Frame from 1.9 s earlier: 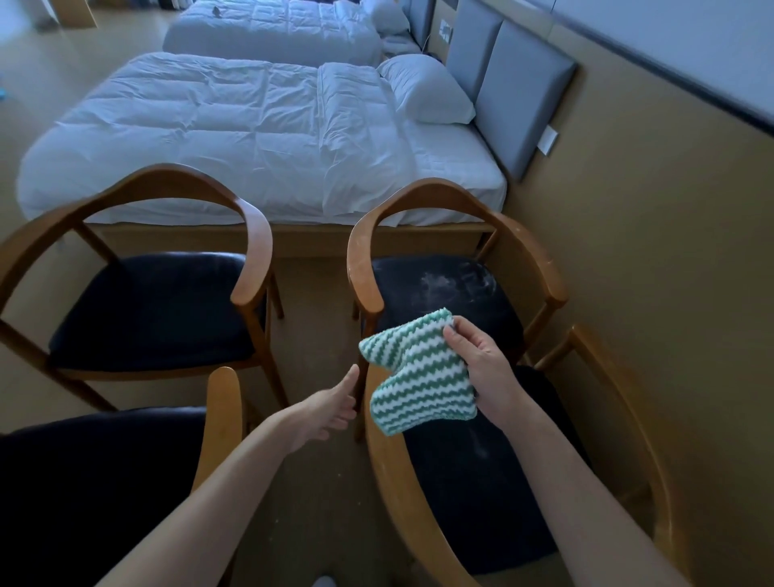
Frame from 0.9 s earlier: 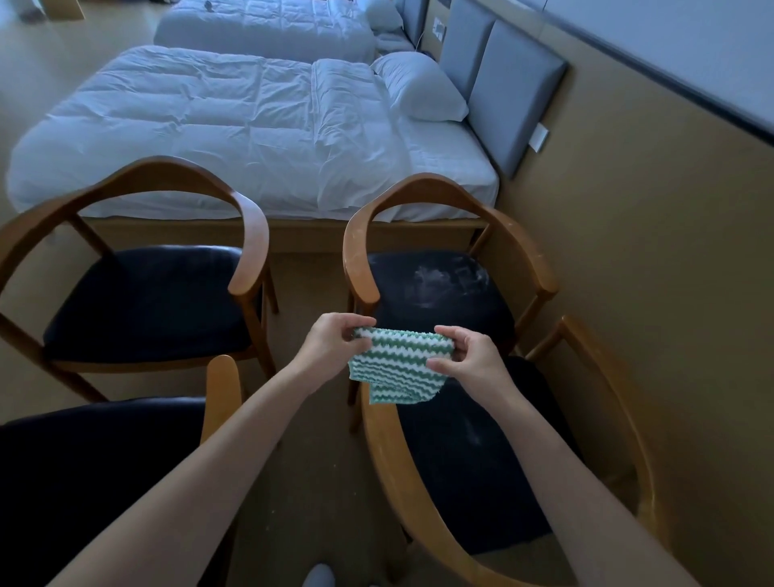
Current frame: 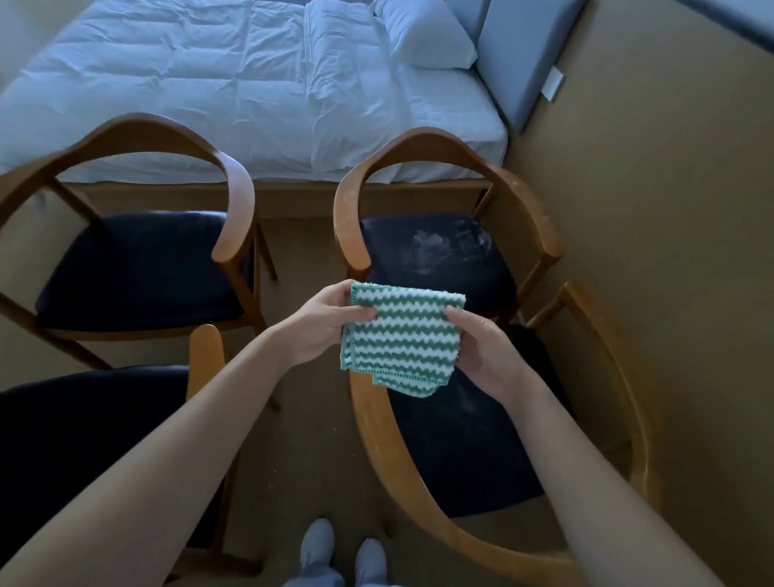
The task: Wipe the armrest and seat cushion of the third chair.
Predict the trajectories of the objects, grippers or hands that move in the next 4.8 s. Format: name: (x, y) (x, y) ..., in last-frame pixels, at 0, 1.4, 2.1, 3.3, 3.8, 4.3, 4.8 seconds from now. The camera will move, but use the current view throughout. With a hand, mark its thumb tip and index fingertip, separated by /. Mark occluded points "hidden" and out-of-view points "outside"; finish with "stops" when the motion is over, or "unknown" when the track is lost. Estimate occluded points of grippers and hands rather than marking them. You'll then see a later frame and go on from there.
green and white striped cloth: (403, 336) (364, 320) (403, 460) (400, 434) (381, 321) (411, 447) (421, 463)
left hand: (377, 311)/(382, 299) (339, 327)/(342, 318) (360, 343)/(355, 314) (368, 328)/(362, 303) (367, 327)/(365, 306) (374, 337)/(371, 308) (375, 351)/(371, 320)
right hand: (443, 310)/(419, 310) (347, 339)/(355, 311) (369, 486)/(386, 439) (387, 435)/(415, 415) (374, 320)/(375, 320) (406, 441)/(399, 440) (415, 463)/(412, 452)

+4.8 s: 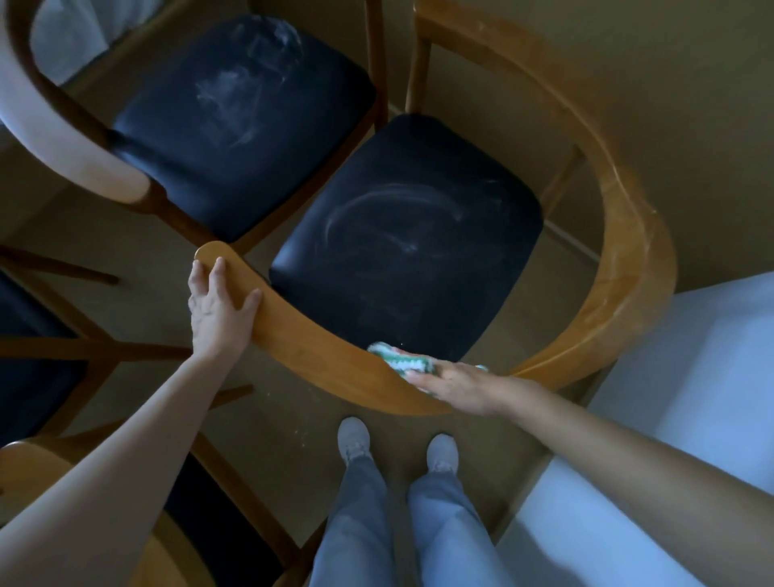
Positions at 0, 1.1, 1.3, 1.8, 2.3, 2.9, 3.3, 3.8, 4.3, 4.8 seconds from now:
green and white striped cloth: (405, 361) (475, 379) (503, 405) (401, 390) (259, 326) (237, 281) (296, 364) (497, 398) (372, 398) (234, 295)
left hand: (256, 288)/(216, 254) (254, 306)/(222, 265) (255, 312)/(224, 270) (249, 339)/(214, 302) (211, 369)/(220, 351) (210, 261)/(199, 245) (287, 342)/(239, 334) (479, 400)/(461, 411) (351, 384)/(311, 386) (207, 269)/(182, 256)
right hand: (398, 371)/(388, 355) (449, 426)/(446, 381) (479, 467)/(473, 404) (412, 433)/(369, 410) (277, 370)/(222, 335) (292, 350)/(284, 302) (330, 347)/(313, 315) (419, 351)/(402, 316) (457, 348)/(446, 311) (430, 349)/(422, 313)

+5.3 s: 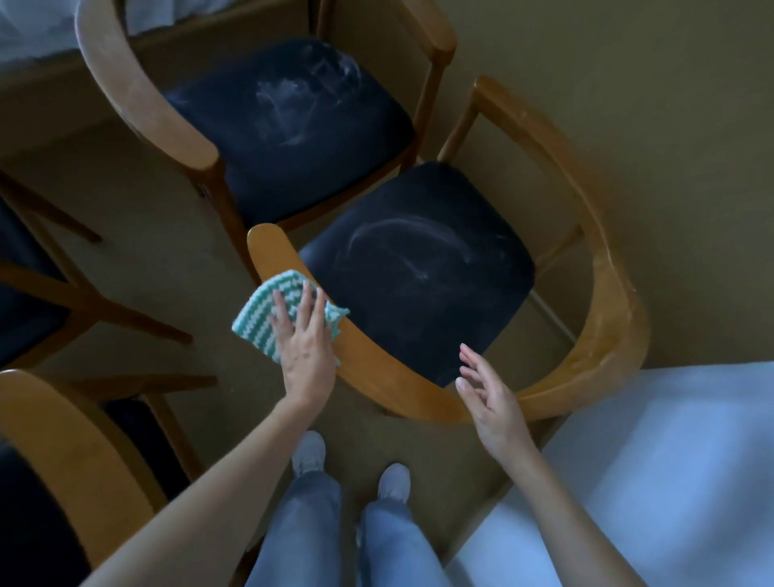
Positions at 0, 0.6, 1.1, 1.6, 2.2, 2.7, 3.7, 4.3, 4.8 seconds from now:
green and white striped cloth: (283, 316) (457, 411) (553, 391) (575, 394) (611, 288) (614, 305) (485, 415) (615, 351) (605, 259)
left hand: (318, 324)/(312, 286) (494, 453)/(512, 417) (585, 403)/(607, 368) (576, 396)/(573, 359) (630, 275)/(588, 257) (640, 296)/(597, 281) (492, 414)/(495, 381) (642, 340)/(607, 333) (627, 252)/(579, 233)
right hand: (456, 376)/(460, 344) (561, 455)/(565, 428) (592, 419)/(598, 410) (618, 401)/(617, 399) (641, 386)/(644, 376) (644, 376)/(650, 360) (610, 397)/(628, 386) (629, 400)/(645, 389) (652, 341)/(667, 331)

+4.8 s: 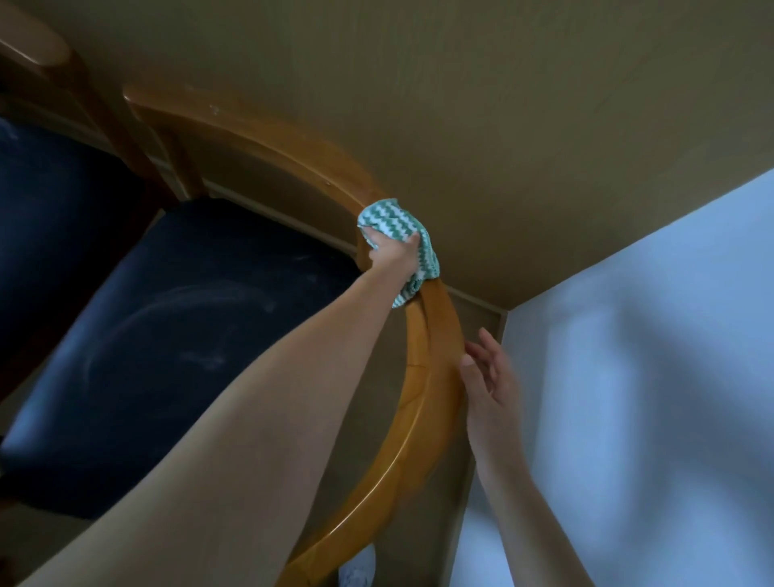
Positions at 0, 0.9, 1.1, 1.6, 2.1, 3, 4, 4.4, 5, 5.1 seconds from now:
green and white striped cloth: (400, 246) (442, 369) (430, 356) (390, 248) (416, 304) (361, 521) (398, 243) (424, 276) (421, 461) (399, 505)
left hand: (414, 229)/(360, 227) (442, 378)/(435, 331) (392, 402)/(370, 353) (400, 399)/(402, 365) (384, 437)/(403, 408) (318, 499)/(341, 497) (432, 373)/(426, 335) (424, 370)/(425, 337) (413, 429)/(412, 396) (406, 442)/(411, 411)
right hand: (463, 351)/(479, 323) (465, 361)/(465, 325) (403, 376)/(454, 317) (387, 251)/(411, 214) (416, 308)/(448, 268) (347, 515)/(424, 476) (393, 243)/(391, 238) (425, 271)/(407, 285) (427, 453)/(425, 421) (404, 501)/(408, 453)

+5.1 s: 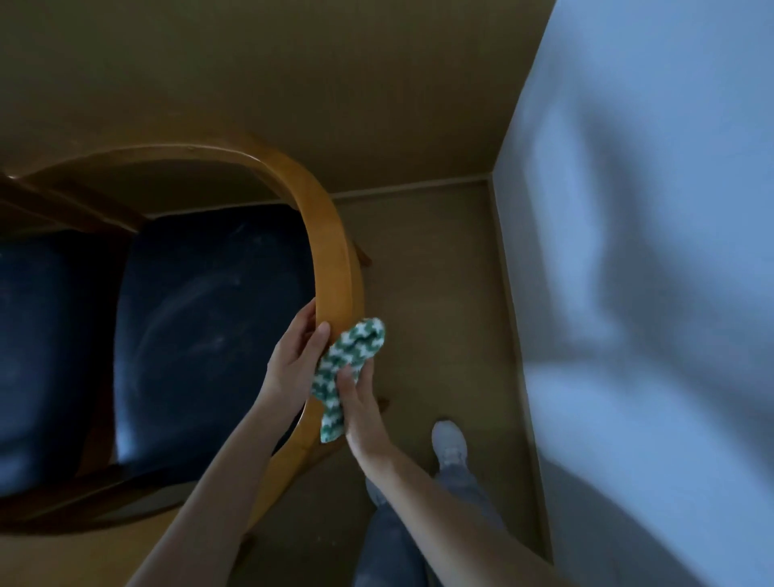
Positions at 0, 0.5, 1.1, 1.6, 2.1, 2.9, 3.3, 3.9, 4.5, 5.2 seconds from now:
green and white striped cloth: (345, 369) (317, 435) (338, 236) (277, 168) (290, 178) (171, 141) (182, 116) (139, 135) (24, 191) (71, 149)
left hand: (325, 321)/(328, 297) (313, 358)/(325, 339) (318, 278)/(324, 256) (317, 244)/(312, 224) (310, 212)/(309, 214) (201, 180)/(196, 186) (175, 161)/(167, 174) (137, 176)/(127, 189) (91, 179)/(81, 198) (76, 156)/(65, 172)
right hand: (326, 361)/(354, 332) (301, 421)/(339, 391) (326, 231)/(323, 214) (264, 163)/(279, 176) (273, 171)/(285, 167) (149, 136)/(165, 124) (173, 119)/(176, 93) (132, 142)/(121, 113) (11, 190)/outside (66, 156)/(27, 133)

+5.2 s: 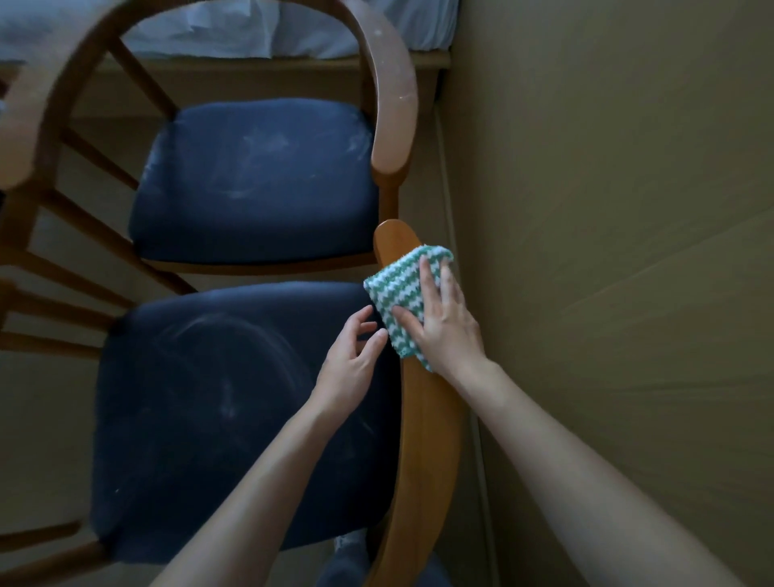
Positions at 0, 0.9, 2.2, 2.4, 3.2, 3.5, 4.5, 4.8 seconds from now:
green and white striped cloth: (409, 299) (405, 248) (410, 536) (426, 503) outside (435, 484) (397, 249) (423, 244)
left hand: (383, 326)/(376, 298) (409, 319)/(402, 286) (431, 441)/(424, 396) (431, 463)/(420, 413) (418, 518)/(410, 458) (410, 480)/(410, 438) (406, 255)/(387, 222) (420, 227)/(403, 212)
right hand: (394, 301)/(427, 249) (396, 247)/(401, 232) (400, 534)/(445, 493) (418, 503)/(460, 467) outside (441, 480)/(458, 445) (417, 251)/(430, 216) (444, 299)/(464, 270)

